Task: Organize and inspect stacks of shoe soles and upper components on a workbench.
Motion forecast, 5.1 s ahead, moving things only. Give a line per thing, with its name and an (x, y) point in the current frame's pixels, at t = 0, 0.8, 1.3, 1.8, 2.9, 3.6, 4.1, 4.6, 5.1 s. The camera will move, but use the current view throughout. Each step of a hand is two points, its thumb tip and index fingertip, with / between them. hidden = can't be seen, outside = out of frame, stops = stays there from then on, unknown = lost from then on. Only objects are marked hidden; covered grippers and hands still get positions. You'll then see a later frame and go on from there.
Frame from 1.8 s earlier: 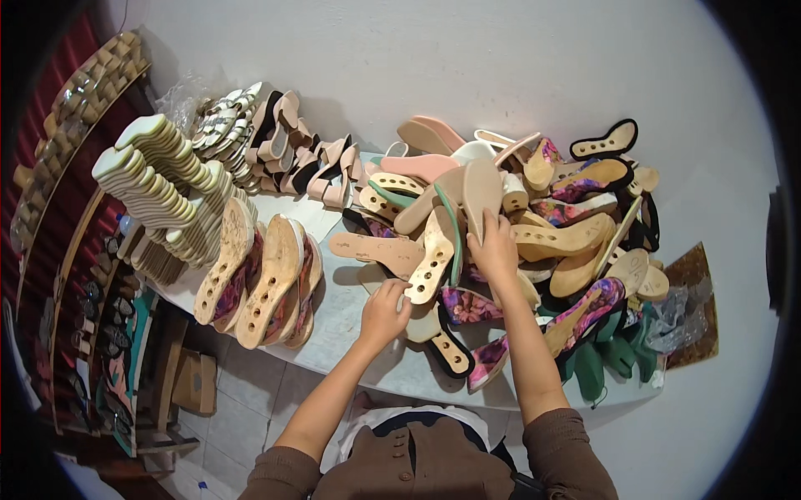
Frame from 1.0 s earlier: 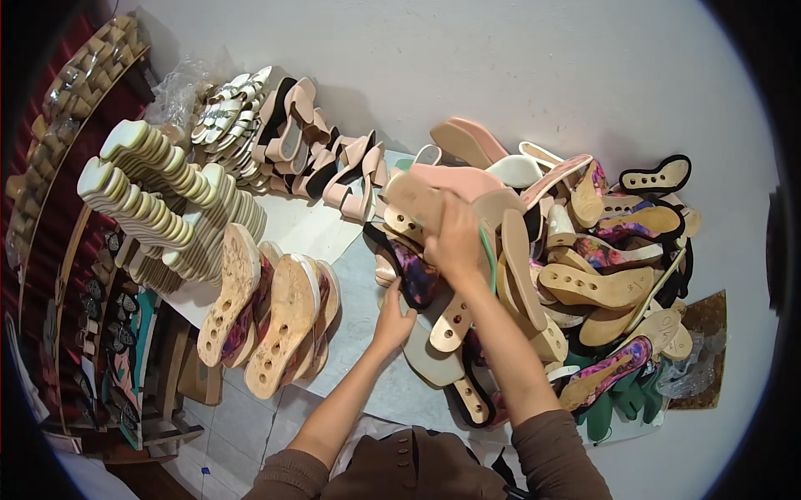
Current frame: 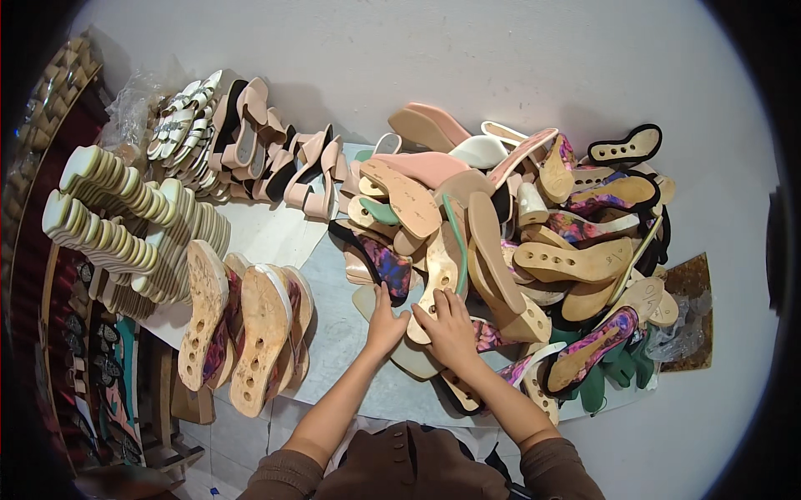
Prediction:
pale wooden sole with holes: (437, 278) (400, 345) (347, 361) (337, 353) stops
grey-green flat sole: (403, 347) (403, 347) (403, 347) (403, 347) (524, 242) (512, 260) stops
floral wooden wedge sole: (486, 334) (486, 334) (486, 334) (486, 334) (486, 334) (485, 315) (426, 326) (373, 358) (337, 354)
black-edged floral wedge sole: (458, 390) (458, 390) (458, 390) (458, 390) (453, 376) (447, 368) (448, 378) stops
left hand: (406, 310)/(380, 283) (370, 343)/(377, 331) (322, 395)/(334, 374) (329, 388)/(322, 364) (433, 365)/(432, 345) (439, 354)/(430, 338) (367, 362)/(351, 340) (360, 408)/(364, 399) (340, 407)/(349, 398)
right hand: (425, 340)/(416, 306) (405, 408)/(386, 381) (346, 409)/(337, 377) (333, 400)/(326, 367) (490, 311)/(494, 290) (474, 336)/(511, 292) (471, 336)/(465, 278) (395, 307)/(387, 301) (361, 319)/(365, 296)

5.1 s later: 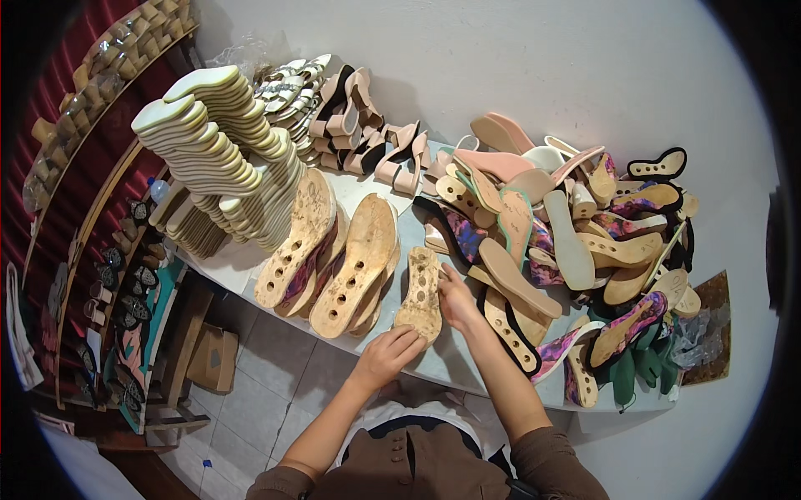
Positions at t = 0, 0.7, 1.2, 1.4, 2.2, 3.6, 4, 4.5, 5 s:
taupe platform sole: (518, 278) (518, 278) (518, 278) (518, 278) (563, 227) (563, 241) stops
floral wooden wedge sole: (421, 295) (423, 298) (425, 294) (438, 286) stops
plain wooden wedge sole: (526, 315) (526, 315) (526, 315) (526, 315) (515, 307) (457, 307) (464, 302) (477, 273) (458, 277)
left hand: (409, 353)/(423, 340) (407, 359)/(410, 335) (423, 357)/(425, 338) (455, 359)/(468, 345) (496, 292)/(504, 282) (446, 305)/(434, 300) (461, 302)/(449, 293) (432, 301)/(428, 267) (430, 349)/(415, 295)
right hand: (436, 279)/(439, 262) (432, 306)/(437, 284) (447, 309)/(454, 288) (484, 300)/(492, 276) (561, 268)/(572, 241) (501, 302)/(506, 249) (480, 319)/(479, 287) (472, 274)/(464, 268) (434, 281)/(428, 282)

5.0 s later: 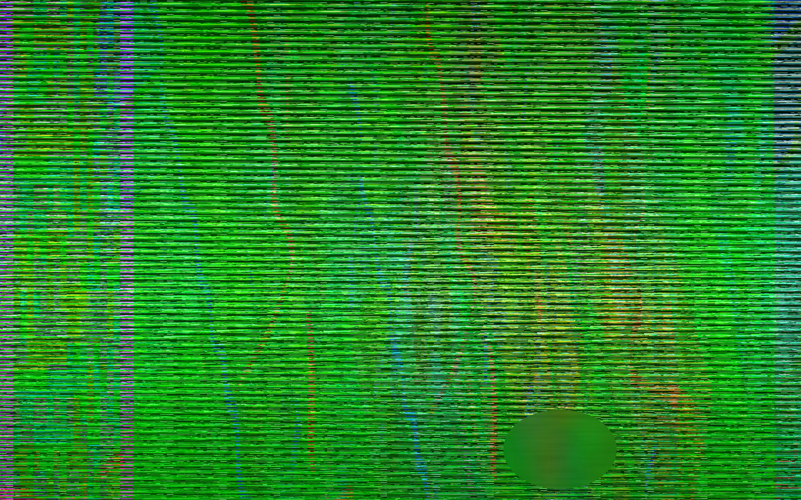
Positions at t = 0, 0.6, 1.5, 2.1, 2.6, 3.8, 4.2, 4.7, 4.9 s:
black-edged floral wedge sole: (511, 314) (511, 314) (511, 314) (506, 301) (502, 305) (520, 292) stops
plain wooden wedge sole: (444, 267) (425, 277) (439, 272) (493, 237) stops
white-edged floral wedge sole: (558, 311) (558, 311) (558, 311) (560, 312) (556, 282) (523, 216) (506, 205) (471, 233) (461, 238)
left hand: (428, 343)/(401, 293) (419, 333)/(392, 287) (430, 325)/(414, 293) (518, 317)/(519, 302) (512, 303)/(506, 292) (477, 313)/(439, 255) (488, 310)/(502, 277) (413, 303)/(384, 276) (414, 309)/(382, 283)
right hand: (415, 276)/(410, 279) (420, 274)/(407, 295) (434, 280)/(424, 296) (534, 323)/(522, 311) (555, 275)/(541, 268) (467, 219)/(454, 211) (451, 222)/(448, 199) (423, 275)/(373, 263) (419, 279)/(367, 276)

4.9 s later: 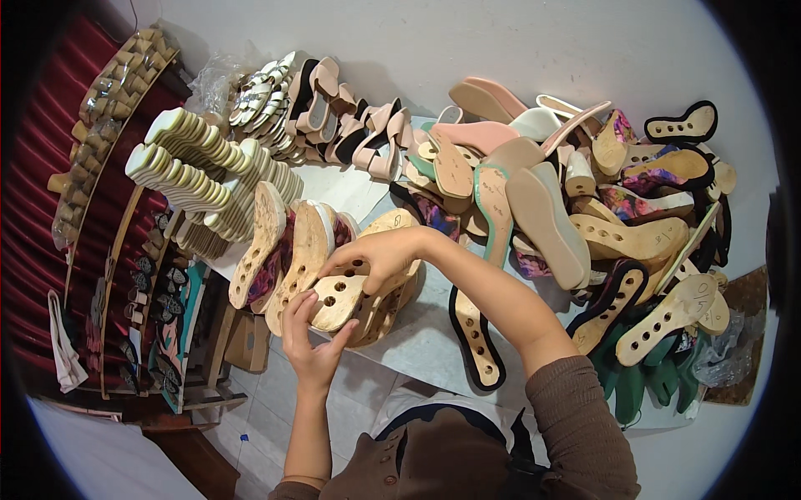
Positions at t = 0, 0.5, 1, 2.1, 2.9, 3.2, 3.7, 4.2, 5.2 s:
plain wooden wedge sole: (388, 285) (388, 285) (388, 285) (378, 297) (347, 309) (344, 303) (350, 304) (396, 272) (360, 298)
white-edged floral wedge sole: (354, 282) (367, 274) (379, 274) (320, 278) (247, 309) (238, 304) (232, 308) (232, 303) (241, 296)
left hand: (353, 321)/(315, 293) (365, 317)/(313, 286) (366, 319)/(299, 281) (321, 310)/(280, 293) (296, 312)/(259, 287) stops
right hand: (372, 291)/(324, 276) (397, 255)/(362, 228) (429, 235)/(423, 211) (389, 305)/(350, 285) (388, 302)/(353, 288) (393, 299)/(355, 282) (392, 304)/(355, 287) (435, 269)/(400, 241) (391, 304)/(355, 286)

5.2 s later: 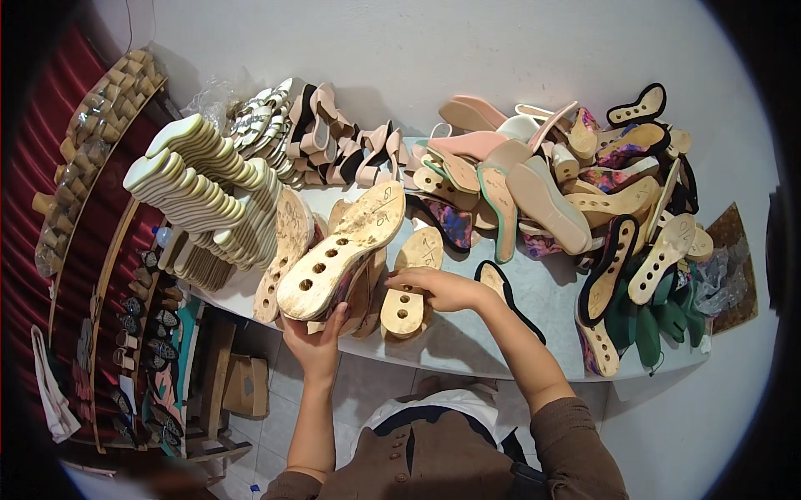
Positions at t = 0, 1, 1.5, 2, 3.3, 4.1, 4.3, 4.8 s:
plain wooden wedge sole: (412, 281) (403, 301) (398, 311) stops
white-edged floral wedge sole: (340, 251) (407, 230) (408, 222) (379, 220) (412, 246) (408, 261) stops
left hand: (341, 305)/(300, 285) (380, 249)/(379, 206) (352, 241)/(338, 204) (343, 250)/(315, 217) (403, 308)/(385, 244) (387, 324)/(387, 275) (391, 321)/(389, 268) (386, 307)/(384, 265)
right hand: (427, 296)/(390, 283) (467, 265)/(441, 240) (475, 238)/(458, 225) (448, 285)/(428, 253) (425, 255)/(423, 236) (414, 282)/(424, 267) (415, 279)/(426, 267) (443, 265)/(442, 259)

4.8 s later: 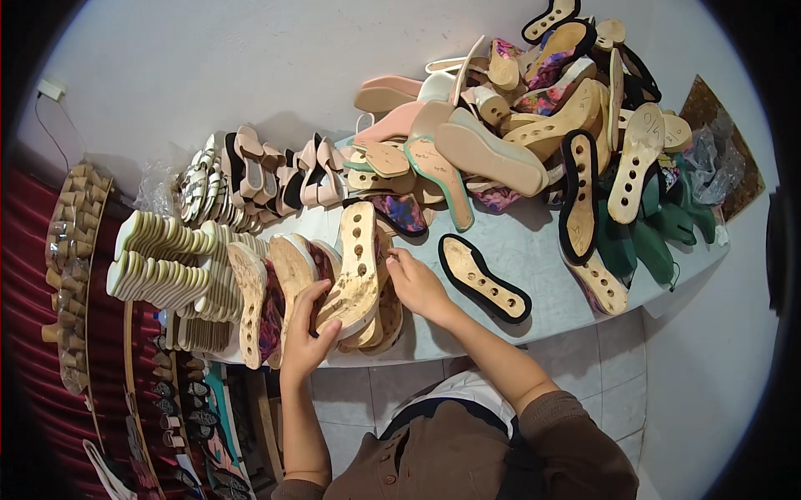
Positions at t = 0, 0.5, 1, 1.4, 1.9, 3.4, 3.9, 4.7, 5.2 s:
black-edged floral wedge sole: (484, 280) (478, 274) (486, 248) (515, 129) (512, 101) (495, 238) (524, 227) (562, 193) (562, 193)
tan wooden wedge sole with holes: (552, 125) (552, 125) (552, 125) (552, 125) (552, 125) (552, 125) (549, 136) (475, 163) (452, 213)
left hand: (341, 323)/(326, 284) (467, 307)/(458, 288) (471, 277)/(458, 274) (490, 234)/(480, 229) (480, 213)/(478, 210) (495, 267)/(469, 252) (534, 260)/(503, 247) (490, 233)/(479, 220) (486, 235)/(473, 231)
right hand: (391, 260)/(393, 252) (473, 298)/(472, 258) (502, 297)/(485, 254) (515, 189)/(507, 151) (509, 127)/(499, 118) (542, 177)/(533, 164) (576, 102)/(574, 85) (544, 159)/(540, 151) (531, 212)/(525, 196)

